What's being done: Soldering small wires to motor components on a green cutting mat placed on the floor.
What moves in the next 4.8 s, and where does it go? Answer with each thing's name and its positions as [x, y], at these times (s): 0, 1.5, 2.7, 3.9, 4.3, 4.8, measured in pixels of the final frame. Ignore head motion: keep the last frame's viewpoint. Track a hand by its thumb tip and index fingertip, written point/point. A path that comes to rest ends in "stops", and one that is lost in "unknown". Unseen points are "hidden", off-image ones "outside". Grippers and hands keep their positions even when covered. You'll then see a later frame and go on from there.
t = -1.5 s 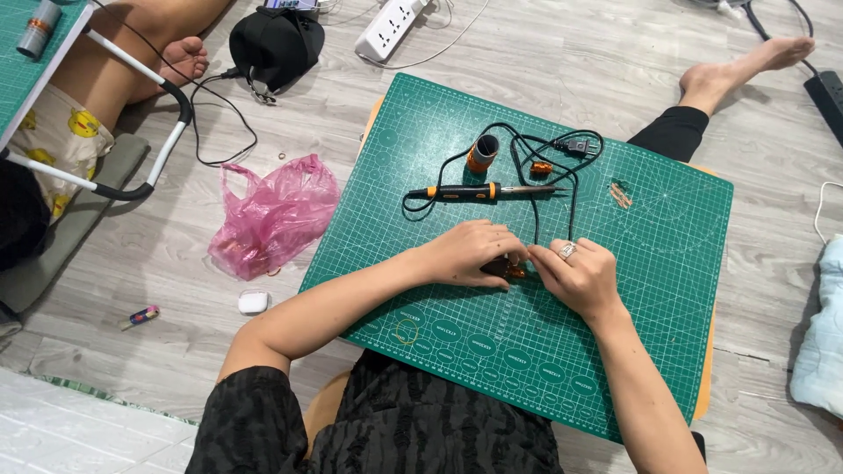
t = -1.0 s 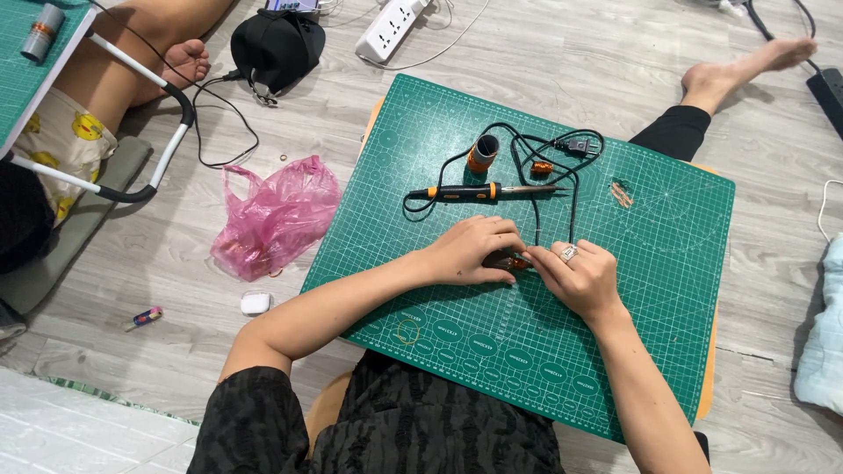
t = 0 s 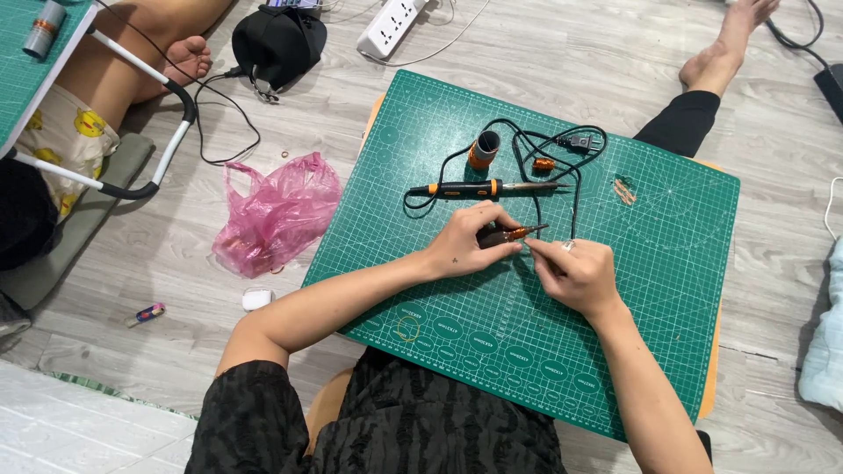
small screwdriver with dark handle and orange collar: [508, 236] [511, 260] [515, 253] [517, 242] [517, 269] [517, 259]
left hand: [518, 247]/[516, 228] [517, 273]/[524, 253] [523, 262]/[524, 250] [525, 254]/[528, 238] [521, 281]/[528, 268] [521, 274]/[534, 245]
right hand: [538, 243]/[530, 244] [534, 251]/[540, 252] [545, 243]/[538, 241] [543, 243]/[543, 253] stops

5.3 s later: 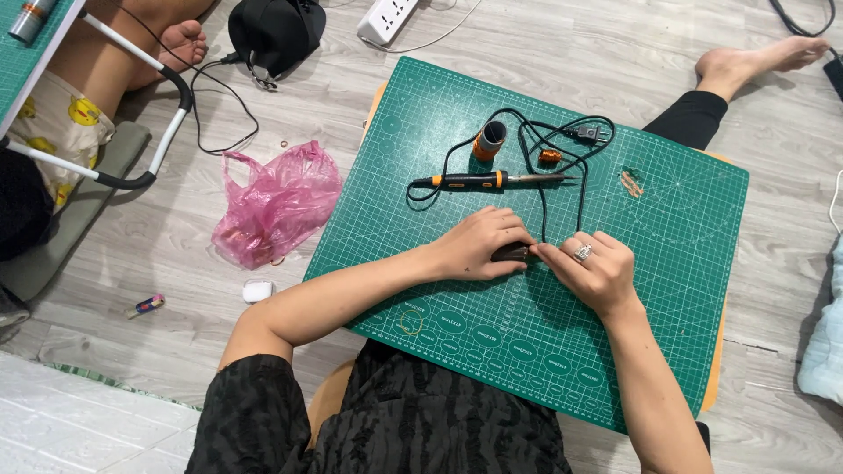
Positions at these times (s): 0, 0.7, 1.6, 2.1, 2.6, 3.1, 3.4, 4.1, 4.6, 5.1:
small screwdriver with dark handle and orange collar: [518, 252] [518, 226] [523, 237] [522, 257] [522, 261] [523, 260] [523, 259] [521, 232] [528, 263] [528, 266]
left hand: [526, 268]/[531, 244] [525, 237]/[530, 217] [527, 248]/[537, 229] [526, 270]/[537, 254] [520, 275]/[535, 244] [523, 273]/[535, 247] [523, 272]/[535, 248] [525, 244]/[529, 228] [530, 271]/[539, 258] [527, 274]/[534, 259]
right hand: [540, 243]/[549, 249] [558, 234]/[545, 233] [559, 244]/[543, 243] [553, 237]/[551, 237] [546, 243]/[551, 247] [548, 242]/[556, 247] [549, 244]/[553, 248] [552, 242]/[543, 242] stops

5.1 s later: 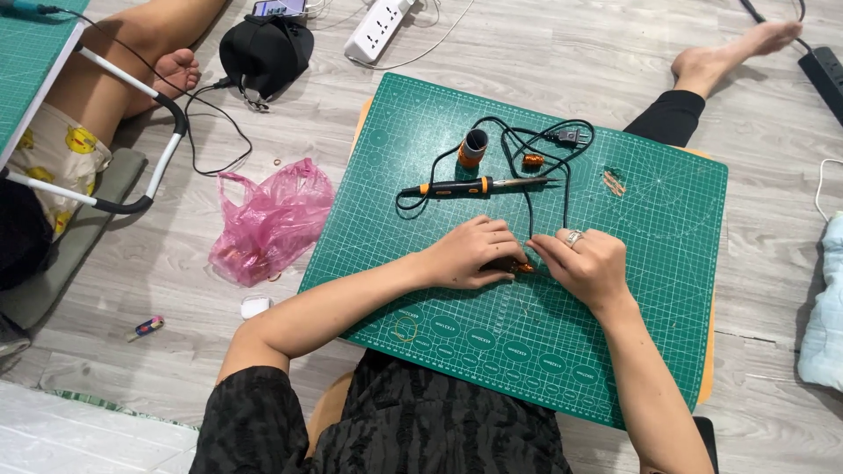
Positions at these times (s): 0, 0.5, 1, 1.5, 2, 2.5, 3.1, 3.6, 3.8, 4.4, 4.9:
small screwdriver with dark handle and orange collar: [514, 266] [512, 267] [511, 258] [510, 239] [507, 225] [512, 245] [514, 262] [511, 250] [508, 234] [512, 249] [511, 267]
left hand: [514, 274]/[519, 258] [511, 276]/[519, 261] [514, 272]/[522, 245] [515, 251]/[516, 230] [514, 238]/[516, 219] [516, 258]/[523, 241] [514, 276]/[523, 248] [516, 263]/[523, 242] [512, 245]/[518, 227] [516, 261]/[525, 245] [512, 280]/[520, 265]
right hand: [538, 236]/[542, 241] [537, 235]/[538, 242] [533, 248]/[533, 250] [531, 247]/[533, 250] [540, 241]/[528, 240] [539, 243]/[531, 234] [538, 239]/[548, 245] [539, 243]/[554, 255] [535, 243]/[548, 252] [541, 243]/[531, 237] [536, 239]/[533, 237]

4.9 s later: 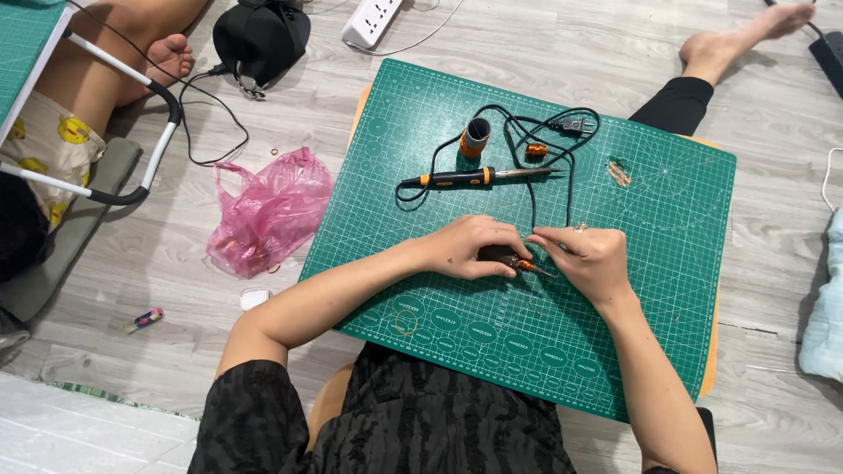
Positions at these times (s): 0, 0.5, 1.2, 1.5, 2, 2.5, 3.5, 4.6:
small screwdriver with dark handle and orange collar: [514, 261] [514, 262] [513, 259] [514, 259] [511, 238] [508, 220] [516, 253] [511, 239]
left hand: [515, 274]/[523, 259] [514, 275]/[524, 258] [513, 277]/[525, 249] [514, 276]/[526, 249] [519, 250]/[523, 230] [515, 232]/[518, 211] [516, 268]/[528, 224] [516, 252]/[522, 234]

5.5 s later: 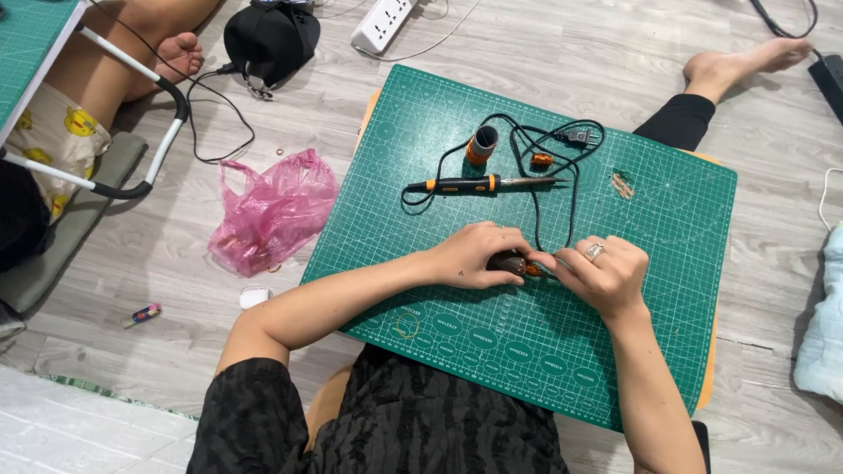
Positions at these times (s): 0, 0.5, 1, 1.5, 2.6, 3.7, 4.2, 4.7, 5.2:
small screwdriver with dark handle and orange collar: [520, 266] [517, 241] [518, 258] [520, 280] [523, 273] stops
left hand: [521, 283]/[531, 257] [524, 254]/[524, 236] [524, 270]/[529, 255] [519, 292]/[527, 277] [522, 288]/[534, 264] [526, 282]/[537, 264] stops
right hand: [543, 248]/[569, 261] [547, 250]/[557, 261] [544, 247]/[538, 250] [546, 238]/[563, 248] [559, 233]/[575, 246] [559, 238]/[549, 236] [554, 240]/[550, 244] [569, 245]/[554, 239] [558, 246]/[557, 238]

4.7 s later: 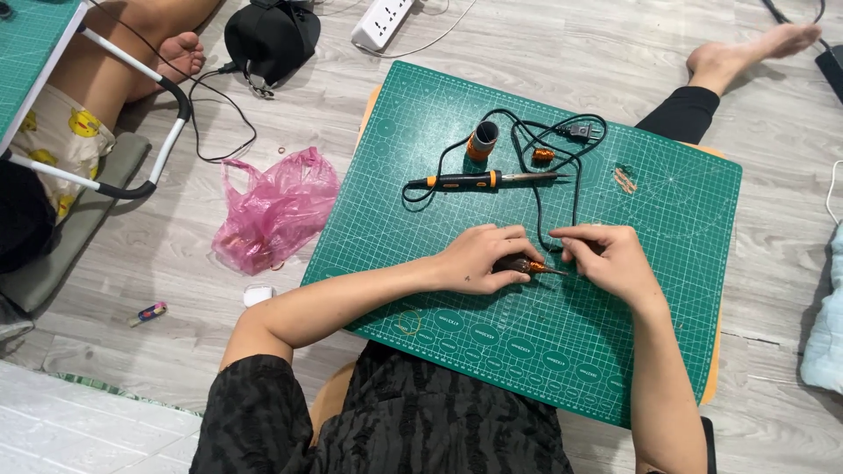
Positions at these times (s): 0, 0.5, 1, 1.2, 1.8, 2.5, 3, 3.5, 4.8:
small screwdriver with dark handle and orange collar: [526, 266] [526, 268] [520, 245] [522, 255] [532, 282] [529, 273] [527, 274] [524, 246] [513, 224]
left hand: [526, 279]/[535, 261] [528, 278]/[536, 262] [527, 256]/[533, 237] [528, 263]/[537, 251] [531, 286]/[541, 280] [531, 284]/[540, 268] [528, 285]/[537, 263] [529, 256]/[529, 246] [519, 229]/[524, 214]
right hand: [570, 242]/[556, 236] [560, 243]/[558, 235] [544, 258]/[540, 253] [543, 258]/[539, 250] [546, 238]/[542, 233] [549, 236]/[594, 270] [545, 249]/[592, 273] [551, 247]/[593, 278] [557, 238]/[535, 237]

